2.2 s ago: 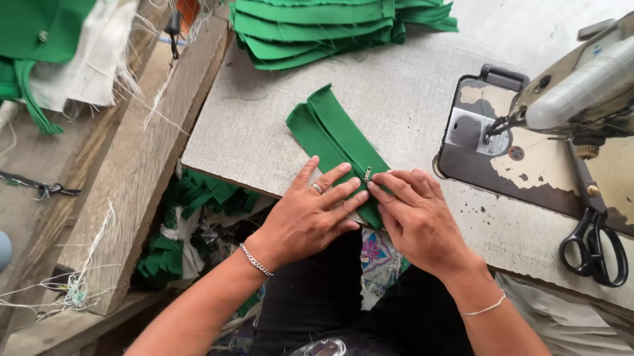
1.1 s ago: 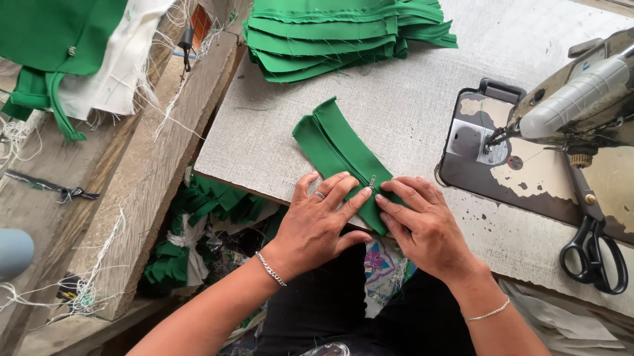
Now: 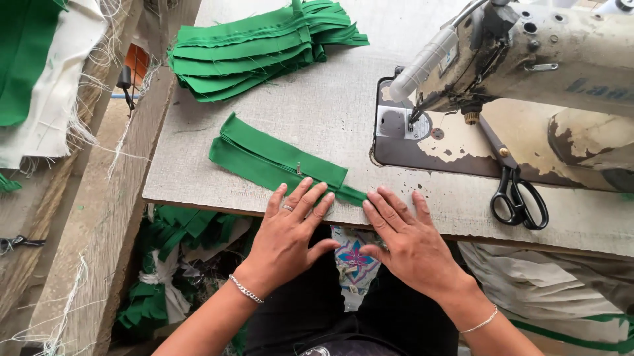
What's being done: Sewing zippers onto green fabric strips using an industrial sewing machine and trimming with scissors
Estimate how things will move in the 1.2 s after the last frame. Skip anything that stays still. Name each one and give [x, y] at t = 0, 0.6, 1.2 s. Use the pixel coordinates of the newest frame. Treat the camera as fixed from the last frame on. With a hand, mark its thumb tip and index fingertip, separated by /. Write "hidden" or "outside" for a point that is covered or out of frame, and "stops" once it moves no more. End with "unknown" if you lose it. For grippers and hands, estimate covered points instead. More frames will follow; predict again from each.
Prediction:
green fabric strip with zipper: [279, 161] [279, 178] [267, 152]
left hand: [339, 243]/[332, 196] [331, 245]/[338, 207] [334, 231]/[313, 165]
right hand: [360, 249]/[364, 205] [440, 174]/[442, 167] [438, 144]/[436, 130]

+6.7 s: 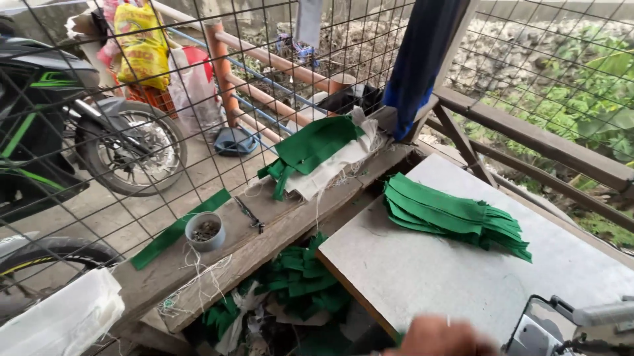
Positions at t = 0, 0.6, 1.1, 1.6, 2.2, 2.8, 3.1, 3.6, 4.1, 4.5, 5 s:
green fabric strip with zipper: hidden [421, 336] outside outside [488, 330] [499, 310] [495, 308] [490, 307] [492, 303] [492, 304] [497, 295]
left hand: [487, 329]/[487, 333] [430, 352]/[423, 319] outside outside outside outside/[549, 353] outside/[542, 353] outside outside/[530, 352] outside/[534, 354] outside/[535, 345]

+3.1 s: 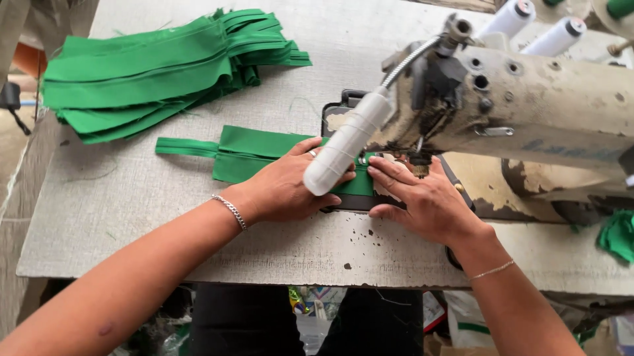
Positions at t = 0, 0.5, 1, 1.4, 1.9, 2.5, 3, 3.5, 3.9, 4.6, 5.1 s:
green fabric strip with zipper: [292, 161] [290, 160] [288, 156] [290, 156] [291, 139] [291, 133] [290, 148] [291, 144] [279, 137] [187, 266] [187, 267]
black-handled scissors: [462, 196] [462, 196] [462, 196] [462, 196] [462, 196] [462, 196] [462, 196] [462, 196] [462, 196] [462, 202] [359, 294]
left hand: [340, 203]/[351, 174] [341, 206]/[345, 183] [343, 201]/[342, 180] [346, 203]/[346, 179] [344, 187]/[346, 164] [351, 166]/[357, 134] [350, 183]/[344, 141] [352, 183]/[354, 144] [346, 165]/[348, 133] [252, 265]/[248, 228] [243, 272]/[252, 243]
right hand: [369, 215]/[363, 168] [372, 213]/[367, 175] [372, 204]/[365, 174] [374, 200]/[368, 170] [374, 200]/[373, 161] [462, 255]/[469, 222] unknown

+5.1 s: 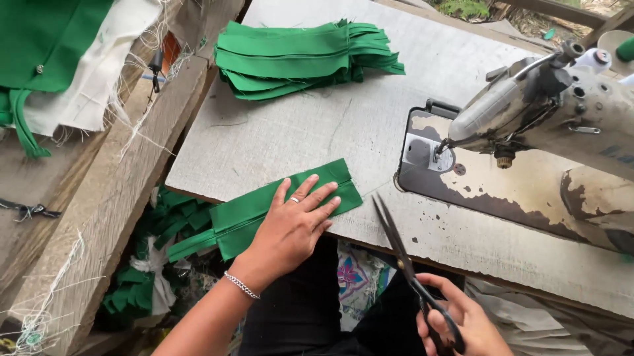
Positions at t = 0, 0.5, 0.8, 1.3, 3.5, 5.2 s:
green fabric strip with zipper: [285, 208] [293, 189] [292, 185] [293, 186] hidden [428, 275]
black-handled scissors: [408, 275] [409, 277] [408, 271] [423, 253] hidden [526, 214]
left hand: [328, 222]/[339, 200] [327, 223]/[339, 217] stops
right hand: [430, 308]/[417, 278] [425, 317]/[416, 272] [422, 305]/[415, 268] [429, 295]/[427, 247] unknown

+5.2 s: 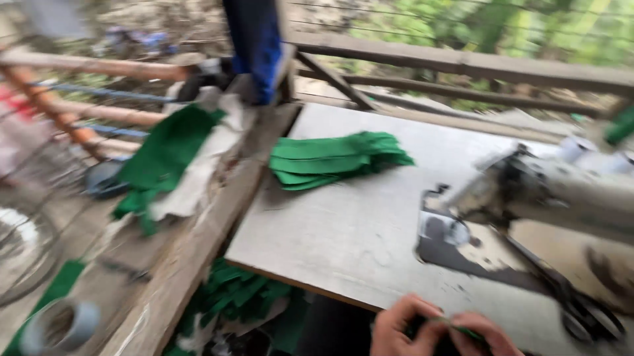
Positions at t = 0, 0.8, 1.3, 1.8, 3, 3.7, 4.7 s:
green fabric strip with zipper: [451, 334] [453, 351] outside outside outside [474, 350] [375, 303]
left hand: [442, 317]/[439, 319] [447, 317]/[444, 315] [464, 326]/[456, 330] [467, 336]/[455, 340] [464, 334]/[467, 331] [477, 341]/[481, 333] [390, 293]/[398, 269]
right hand: [455, 333]/[453, 323] [456, 324]/[453, 320] [462, 329]/[463, 325] [458, 333]/[462, 331] [481, 341]/[478, 342] [499, 339]/[489, 340] [406, 302]/[399, 298]

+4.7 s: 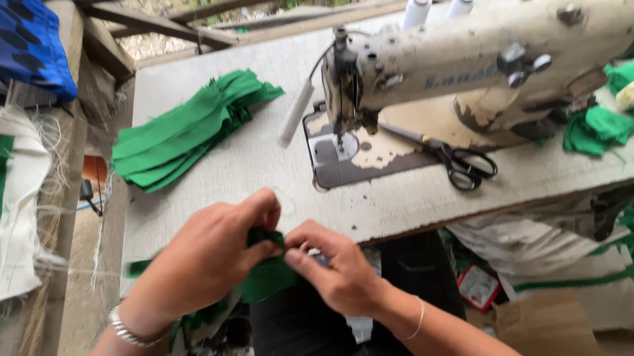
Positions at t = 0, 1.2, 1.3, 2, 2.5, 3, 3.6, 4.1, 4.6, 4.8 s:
green fabric strip with zipper: [260, 274] [289, 191] [293, 190] [296, 188] [296, 192] [296, 190] [297, 183] [297, 172] stops
left hand: [275, 252]/[269, 226] [339, 174]/[332, 162] [344, 172]/[336, 158] [345, 166]/[341, 149] [347, 172]/[345, 166] [345, 163]/[342, 154] [343, 184]/[341, 184] [337, 178]/[341, 163] [336, 175]/[341, 158] [336, 172]/[342, 154]
right hand: [289, 255]/[284, 253] [373, 147]/[371, 149] [354, 165]/[357, 165] [347, 185]/[345, 174] [347, 184]/[343, 174] [347, 184]/[343, 172] [346, 184]/[345, 175] [351, 173]/[342, 160] [354, 169]/[342, 157] [355, 167]/[343, 157]

